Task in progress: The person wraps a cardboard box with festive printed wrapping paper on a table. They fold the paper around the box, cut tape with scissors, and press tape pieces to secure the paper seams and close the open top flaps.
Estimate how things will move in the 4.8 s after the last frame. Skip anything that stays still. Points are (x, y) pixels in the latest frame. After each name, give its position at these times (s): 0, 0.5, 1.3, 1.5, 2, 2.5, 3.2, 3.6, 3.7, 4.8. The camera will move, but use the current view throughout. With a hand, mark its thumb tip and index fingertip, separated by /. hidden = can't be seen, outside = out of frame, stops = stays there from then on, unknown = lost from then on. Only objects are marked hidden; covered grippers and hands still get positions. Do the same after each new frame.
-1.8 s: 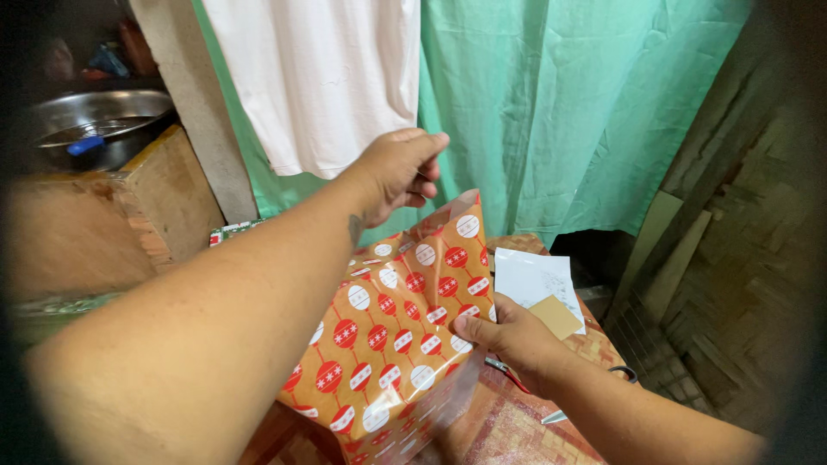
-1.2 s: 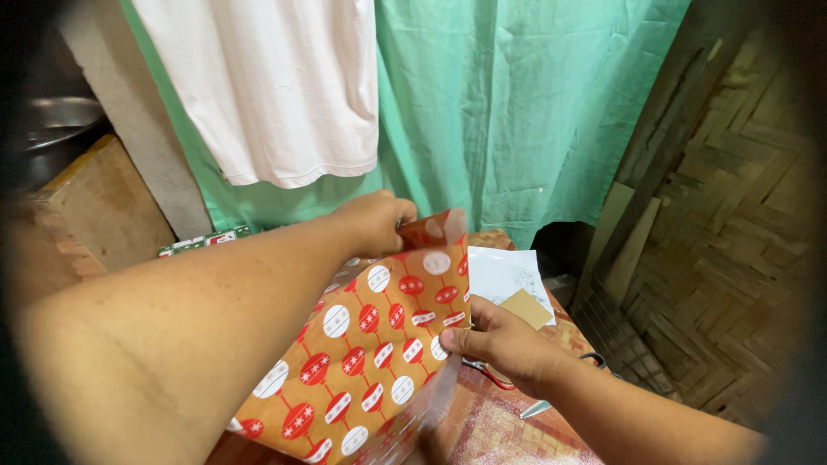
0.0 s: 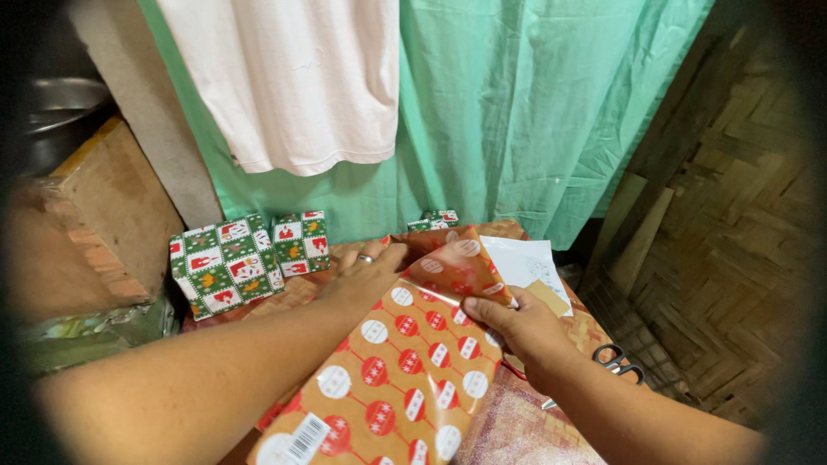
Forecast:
box wrapped in orange ornament-print paper: (388, 368) (382, 366) (388, 376) (388, 377) (387, 370) (407, 372) (393, 360) (398, 353) (402, 355) (392, 365)
left hand: (404, 298)/(407, 272) (405, 280)/(414, 277) (411, 289)/(414, 273) (404, 291)/(398, 274) (404, 279)/(387, 273) (445, 239)/(441, 199) (478, 208)/(478, 204) (414, 219)/(416, 206) (412, 229)/(416, 218) (420, 260)/(442, 261)
right hand: (468, 301)/(471, 298) (468, 302)/(480, 306) (446, 294)/(437, 271) (459, 303)/(445, 275) (459, 278)/(458, 267) (468, 267)/(464, 268) (462, 235)/(459, 227) (469, 229)/(467, 229) (469, 231)/(465, 230) (479, 290)/(476, 294)

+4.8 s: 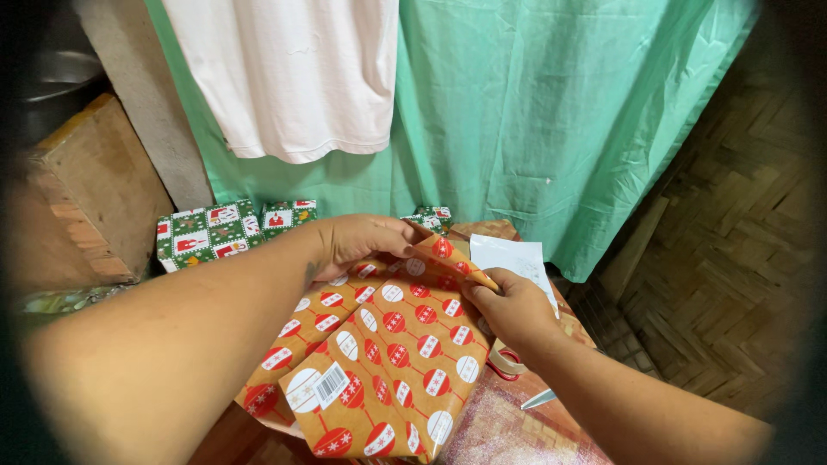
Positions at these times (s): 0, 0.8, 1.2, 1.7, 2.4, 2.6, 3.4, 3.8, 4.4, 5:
box wrapped in orange ornament-print paper: (375, 355) (389, 363) (380, 367) (374, 354) (392, 374) (394, 377) (374, 383) (366, 374) (358, 363) (358, 353)
left hand: (408, 252)/(430, 254) (410, 337)/(438, 292) (405, 360)/(425, 291) (343, 361)/(340, 287) (410, 298)/(391, 307) (399, 313)/(386, 325) (345, 330)/(334, 330) (339, 326)/(328, 315) (327, 308)/(313, 297) (328, 290)/(330, 287)
right hand: (466, 285)/(463, 289) (474, 307)/(448, 274) (467, 301)/(434, 282) (458, 326)/(434, 282) (450, 362)/(436, 292) (452, 376)/(434, 301) (422, 322)/(402, 300) (415, 338)/(399, 304) (404, 331)/(397, 305) (403, 326)/(405, 309)

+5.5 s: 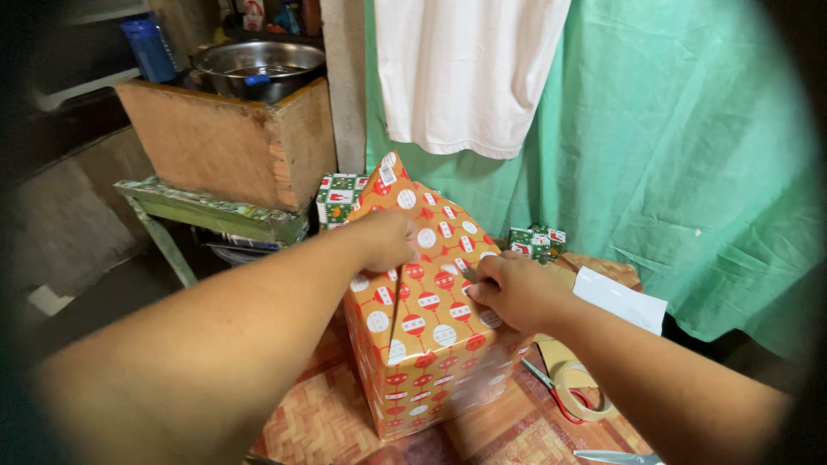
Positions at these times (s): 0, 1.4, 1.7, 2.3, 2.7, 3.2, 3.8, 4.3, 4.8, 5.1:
box wrapped in orange ornament-print paper: (429, 310) (434, 302) (432, 300) (428, 299) (428, 299) (425, 296) stops
left hand: (420, 261)/(407, 255) (404, 255)/(413, 247) (410, 260)/(413, 227) (370, 244)/(342, 219) (383, 301)/(351, 260) (371, 309)/(391, 269) (369, 304)/(387, 275) (374, 288)/(384, 265) (400, 278)/(394, 245) (396, 279)/(392, 245)
right hand: (472, 290)/(480, 282) (421, 332)/(417, 285) (406, 342)/(406, 293) (396, 321)/(395, 271) (397, 286)/(393, 260) (412, 309)/(407, 271) (505, 344)/(494, 288) (490, 310)/(484, 292) (514, 352)/(489, 290) (517, 356)/(490, 290)

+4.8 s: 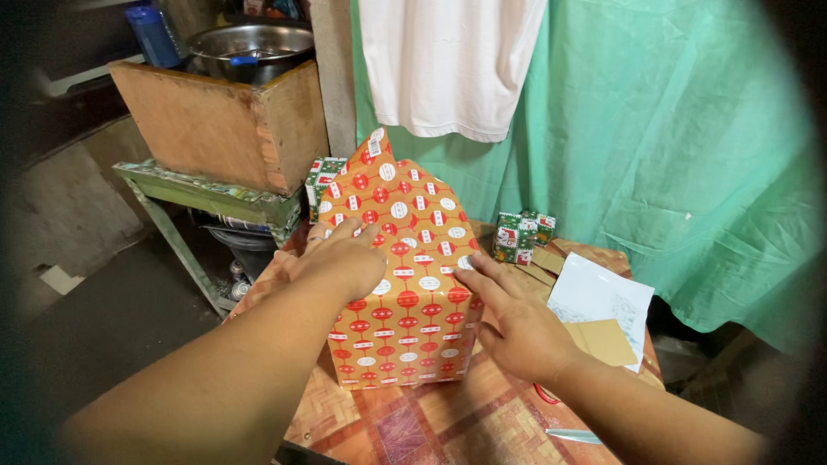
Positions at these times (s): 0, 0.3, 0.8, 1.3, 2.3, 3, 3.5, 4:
roll of clear tape: (553, 365) (557, 366) (561, 369) (562, 376) (483, 191) (352, 188) (359, 120) (414, 115)
left hand: (372, 255)/(370, 225) (368, 256)/(368, 225) (372, 255)/(369, 222) (378, 254)/(375, 224) (345, 189)/(347, 178) (364, 167)/(365, 125) (343, 136)/(350, 149) (371, 139)/(375, 153)
right hand: (482, 329)/(458, 268) (484, 332)/(458, 268) (571, 363)/(570, 326) (584, 413)/(564, 390) (494, 207)/(484, 188) (382, 191)/(370, 169) (361, 220)/(379, 107) (405, 227)/(409, 123)

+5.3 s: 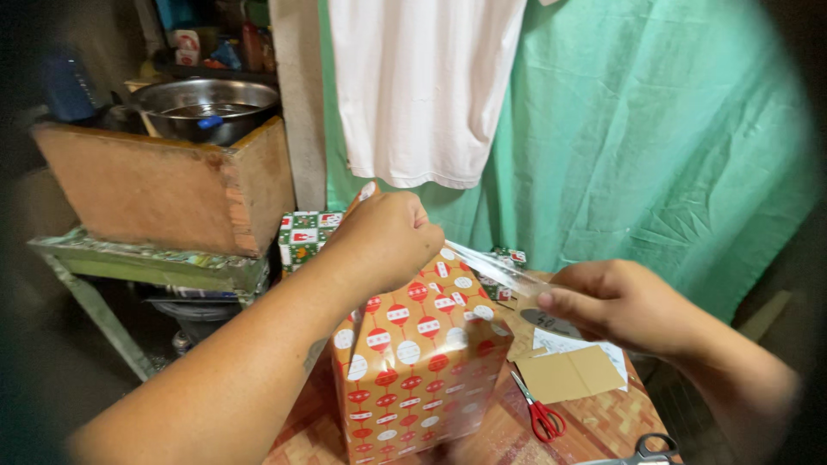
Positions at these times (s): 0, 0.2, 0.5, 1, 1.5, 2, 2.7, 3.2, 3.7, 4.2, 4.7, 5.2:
roll of clear tape: (558, 314) (561, 320) (595, 350) (596, 360) (571, 346) (590, 361) (601, 381) (620, 390) (639, 398) (630, 397) (622, 397) (614, 385)
left hand: (437, 235)/(418, 245) (491, 244)/(473, 249) (535, 211)/(530, 224) (455, 245)/(435, 252) (393, 252)/(372, 264) (372, 240)/(353, 248) (381, 240)/(358, 247) (382, 254)/(359, 259) (387, 256)/(362, 262) (387, 257)/(365, 261) (384, 270)/(364, 275) (388, 283)/(370, 282)
right hand: (541, 293)/(547, 315) (552, 309)/(553, 327) (619, 321)/(610, 339) (566, 327)/(548, 316) (559, 335)/(534, 327) (585, 323)/(558, 322) (555, 354)/(524, 328) (567, 343)/(505, 325) (566, 352)/(508, 328) (566, 353)/(509, 335) (568, 354)/(506, 339) (578, 351)/(508, 336)

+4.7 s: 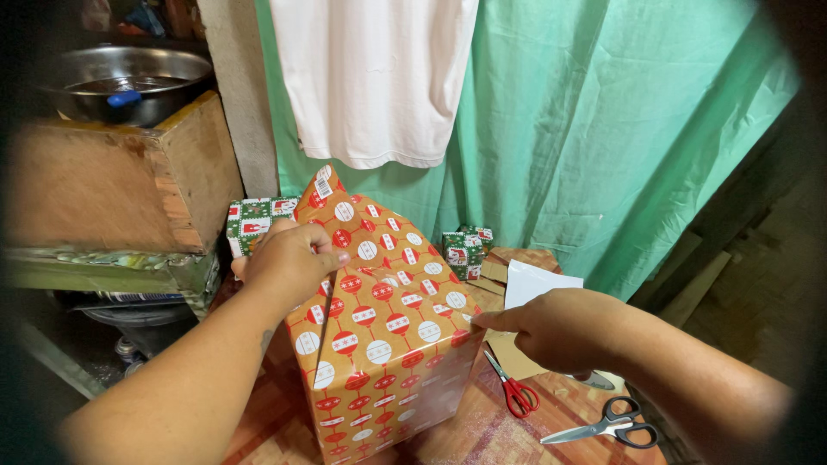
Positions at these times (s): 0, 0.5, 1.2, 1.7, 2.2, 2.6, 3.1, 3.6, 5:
box wrapped in orange ornament-print paper: (382, 329) (386, 329) (379, 314) (377, 314) (376, 311) (385, 305) (400, 311) stops
roll of clear tape: (592, 376) (584, 366) (584, 357) (564, 351) (560, 358) (557, 354) (530, 373) (509, 398) (456, 428)
small red-handled scissors: (512, 386) (512, 386) (512, 386) (512, 386) (512, 386) (512, 386) (512, 386) (517, 396) (503, 313)
left hand: (345, 261)/(323, 268) (350, 275)/(330, 275) (403, 304)/(407, 291) (352, 281)/(355, 253) (427, 364)/(446, 297) (455, 358)/(449, 341) (481, 328)/(488, 332) (473, 342)/(483, 350) (430, 357)/(435, 365)
right hand: (538, 337)/(476, 325) (548, 334)/(478, 322) (546, 336)/(475, 319) (525, 335)/(461, 318) (519, 342)/(464, 317) (520, 310)/(497, 283) (527, 324)/(516, 312) (519, 400)/(513, 393) (515, 321)/(491, 289)

